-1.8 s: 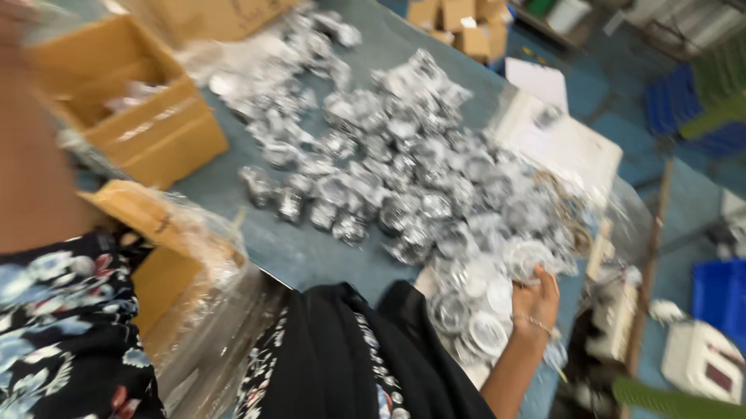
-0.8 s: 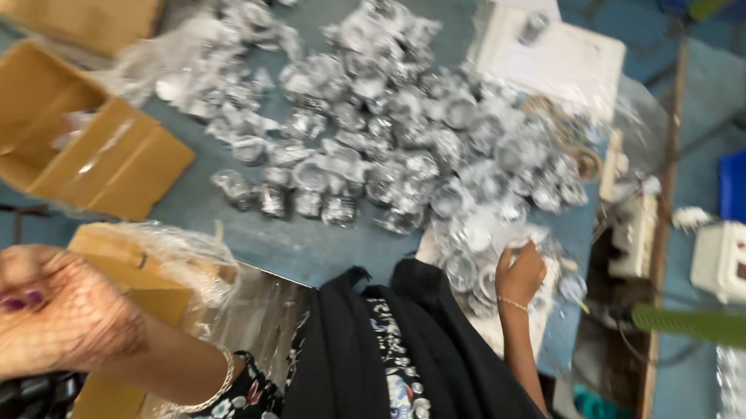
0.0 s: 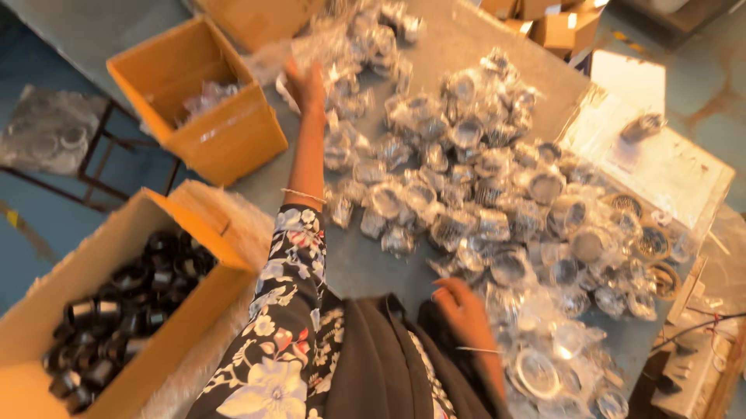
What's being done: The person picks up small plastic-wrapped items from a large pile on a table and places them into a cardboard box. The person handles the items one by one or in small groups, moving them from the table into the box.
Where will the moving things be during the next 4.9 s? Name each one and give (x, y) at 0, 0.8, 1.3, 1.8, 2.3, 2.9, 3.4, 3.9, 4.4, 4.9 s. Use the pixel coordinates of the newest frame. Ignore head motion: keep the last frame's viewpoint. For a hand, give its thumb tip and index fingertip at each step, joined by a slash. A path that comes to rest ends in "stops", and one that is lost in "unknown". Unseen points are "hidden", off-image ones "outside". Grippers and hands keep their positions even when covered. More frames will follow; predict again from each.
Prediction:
wrapped dark part with white cap: hidden hidden (332, 119) (272, 77) (199, 111) stops
large clear plastic bag: (274, 61) (274, 61) (274, 61) (274, 61) (294, 58) (299, 21) (307, 76) (309, 61) (298, 56) (316, 35)
wrapped white reflector cup: hidden hidden hidden hidden hidden hidden hidden hidden (337, 64) (471, 208)
left hand: (313, 54)/(282, 51) (330, 56)/(329, 66) (375, 113)/(369, 111) (248, 61)/(275, 65) (297, 66)/(272, 58) (279, 7)/(292, 9) (303, 86)/(295, 83) (349, 57)/(348, 48) (335, 72)/(331, 61) (452, 216)/(453, 221)
right hand: (441, 298)/(441, 289) (406, 302)/(409, 307) (409, 303)/(408, 309) (406, 294)/(403, 297) (413, 291)/(406, 298) (411, 294)/(403, 301) (410, 298)/(405, 300) (407, 299)/(406, 297) (403, 302)/(408, 295) (461, 208)/(481, 193)

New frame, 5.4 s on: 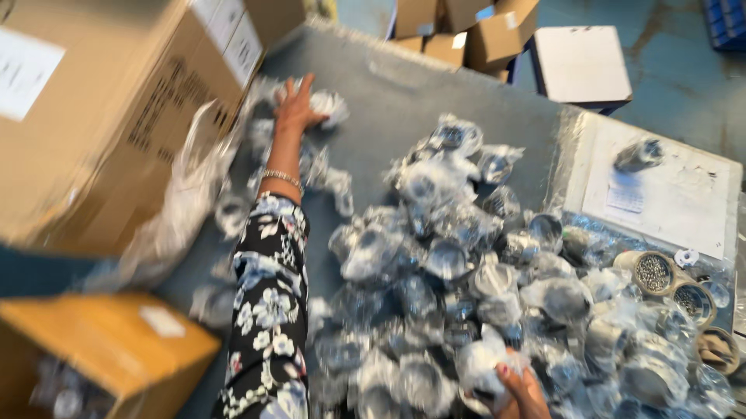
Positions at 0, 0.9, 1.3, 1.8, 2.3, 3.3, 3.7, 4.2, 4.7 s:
wrapped white reflector cup: (487, 363) (490, 412) outside outside outside hidden hidden hidden hidden
black plastic ring: hidden hidden (454, 174) (436, 176) (458, 167) outside hidden hidden hidden
left hand: (332, 119)/(314, 77) (357, 163)/(367, 148) (452, 172)/(448, 165) (433, 181)/(427, 164) (457, 157)/(453, 159) outside outside (294, 223)/(221, 218) (336, 251)/(306, 230)
right hand: (503, 367)/(494, 348) (512, 411)/(488, 387) outside outside outside outside outside outside (394, 363)/(389, 345)

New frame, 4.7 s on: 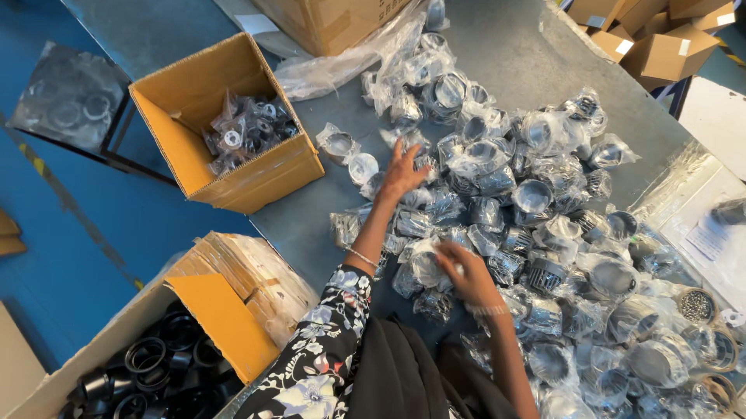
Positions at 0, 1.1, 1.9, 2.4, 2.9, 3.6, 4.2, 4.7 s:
wrapped clear lens cup: hidden (484, 223) (518, 295) (505, 296) (502, 275) (514, 385) (491, 355) (507, 350)
wrapped white-rimmed ring: hidden hidden (438, 96) (456, 110) (430, 173) (405, 174) stops
wrapped clear lens cup: hidden hidden hidden hidden (469, 213) (469, 213) (457, 214) (499, 352)
left hand: (425, 165)/(410, 138) (406, 144)/(400, 133) (448, 114)/(467, 79) (437, 102)/(440, 93) (421, 162)/(423, 149) (468, 177)/(453, 173) (476, 180)/(466, 176) (517, 325)/(526, 314)
right hand: (438, 260)/(439, 248) (483, 220)/(479, 213) (517, 288)/(513, 280) (505, 286)/(501, 277) (497, 271)/(499, 264) (510, 376)/(512, 367) (495, 350)/(495, 338) (499, 345)/(494, 322)

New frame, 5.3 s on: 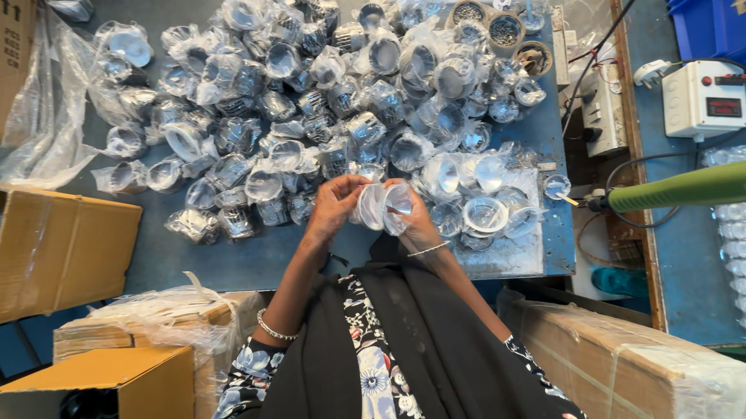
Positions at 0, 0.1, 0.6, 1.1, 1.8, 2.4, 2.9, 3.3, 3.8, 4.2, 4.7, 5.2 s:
wrapped clear lens cup: (397, 206) (403, 203) (424, 187) (492, 171) hidden hidden hidden hidden hidden hidden hidden hidden
wrapped white-rimmed ring: (184, 140) (184, 140) (184, 140) (184, 140) (184, 138) (275, 108) (304, 174) (316, 152) (322, 164) (352, 189) (359, 190) (348, 187)
wrapped clear lens cup: (372, 206) (379, 203) (414, 187) (448, 173) hidden hidden hidden hidden hidden hidden hidden hidden
wrapped white round fittings: (126, 48) (126, 48) (126, 48) (126, 48) (126, 48) (126, 48) (156, 57) (198, 75) (210, 93) (200, 85) stops
left hand: (363, 186)/(369, 182) (372, 191)/(379, 188) (419, 191)/(423, 182) (446, 160)/(440, 155) (233, 105)/(201, 113) (276, 106)/(290, 95) (156, 51)/(154, 46) (208, 84)/(212, 79) (225, 104)/(220, 98) (224, 94)/(224, 91) (216, 88)/(223, 88) (209, 80)/(222, 89)
right hand: (386, 211)/(389, 190) (391, 205)/(391, 187) (424, 195)/(432, 167) (503, 166)/(508, 154) (506, 157)/(520, 141) (291, 121)/(296, 93) (327, 182)/(307, 164) (330, 152)/(321, 152) (337, 162)/(327, 158) (368, 188)/(359, 170) (373, 193)/(363, 174) (358, 192)/(350, 174)

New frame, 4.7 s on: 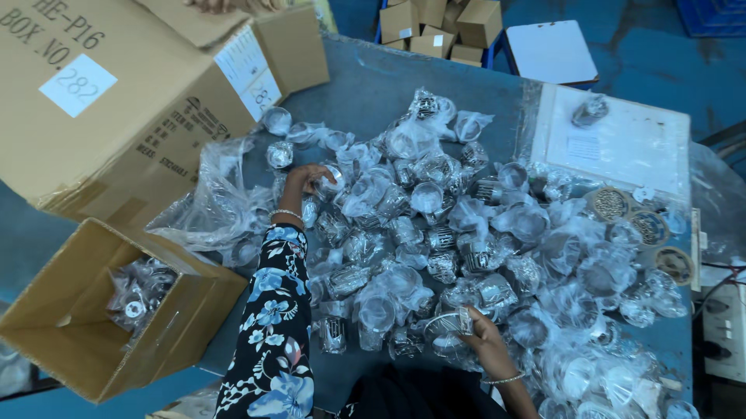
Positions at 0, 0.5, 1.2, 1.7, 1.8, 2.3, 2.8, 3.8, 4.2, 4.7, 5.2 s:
wrapped white-rimmed ring: (449, 328) (439, 322) (428, 324) (443, 340) (447, 359) outside outside outside stops
wrapped white round fittings: (330, 177) (329, 181) (334, 180) (326, 184) (360, 211) (431, 300) (451, 339) (494, 414) (481, 394) outside outside
left hand: (341, 180)/(344, 179) (339, 174)/(344, 181) (338, 170)/(337, 170) (312, 180)/(316, 176) (333, 204)/(339, 199) (398, 289)/(410, 284) (412, 331)/(428, 326) (457, 353)/(471, 360) (469, 351)/(475, 354) (517, 410)/(523, 388) (497, 376)/(499, 359)
right hand: (460, 334)/(453, 308) (446, 329)/(441, 306) (435, 327)/(431, 303) (451, 331)/(453, 309) (457, 349)/(459, 328) outside outside/(574, 410) outside (553, 385)/(561, 376) outside/(563, 393) (634, 409)/(653, 417)

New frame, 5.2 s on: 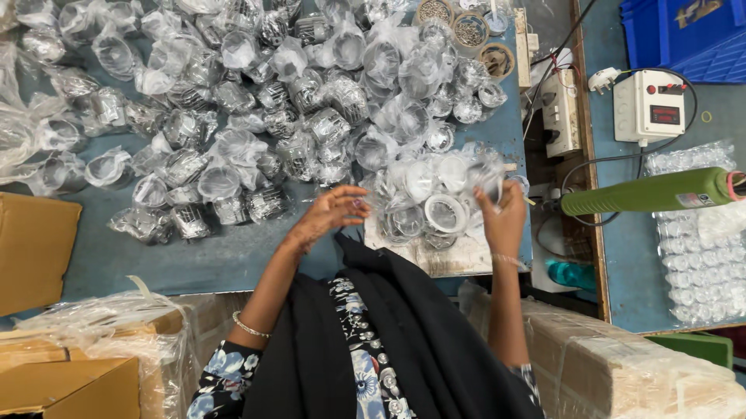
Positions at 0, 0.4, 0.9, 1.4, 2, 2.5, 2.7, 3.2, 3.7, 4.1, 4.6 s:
wrapped white round fittings: (490, 183) (479, 155) hidden hidden hidden hidden hidden hidden hidden hidden hidden
wrapped silver ring: hidden hidden hidden (223, 80) (200, 62) (296, 129) (325, 140) (327, 160) (329, 160) (365, 167) (380, 242)
wrapped white reflector cup: hidden hidden hidden hidden hidden (177, 49) (197, 62) (212, 81) (183, 41) (312, 129) (357, 186)
left hand: (357, 203)/(365, 194) (273, 162)/(280, 154) (179, 35)/(161, 28) (204, 84)/(176, 45) (195, 68)/(189, 60) (273, 108)/(281, 99) (223, 50)/(210, 62) (238, 73)/(224, 74) (178, 25)/(183, 1) (305, 105)/(305, 84) (352, 153)/(349, 134)
right hand: (475, 192)/(489, 192) (472, 159)/(477, 148) (444, 176)/(442, 172) (391, 191)/(390, 185) (361, 184)/(360, 177) (303, 136)/(315, 111) (332, 141)/(335, 119) (335, 163)/(340, 144) (338, 156)/(340, 135) (373, 162)/(366, 163) (391, 239)/(392, 197)

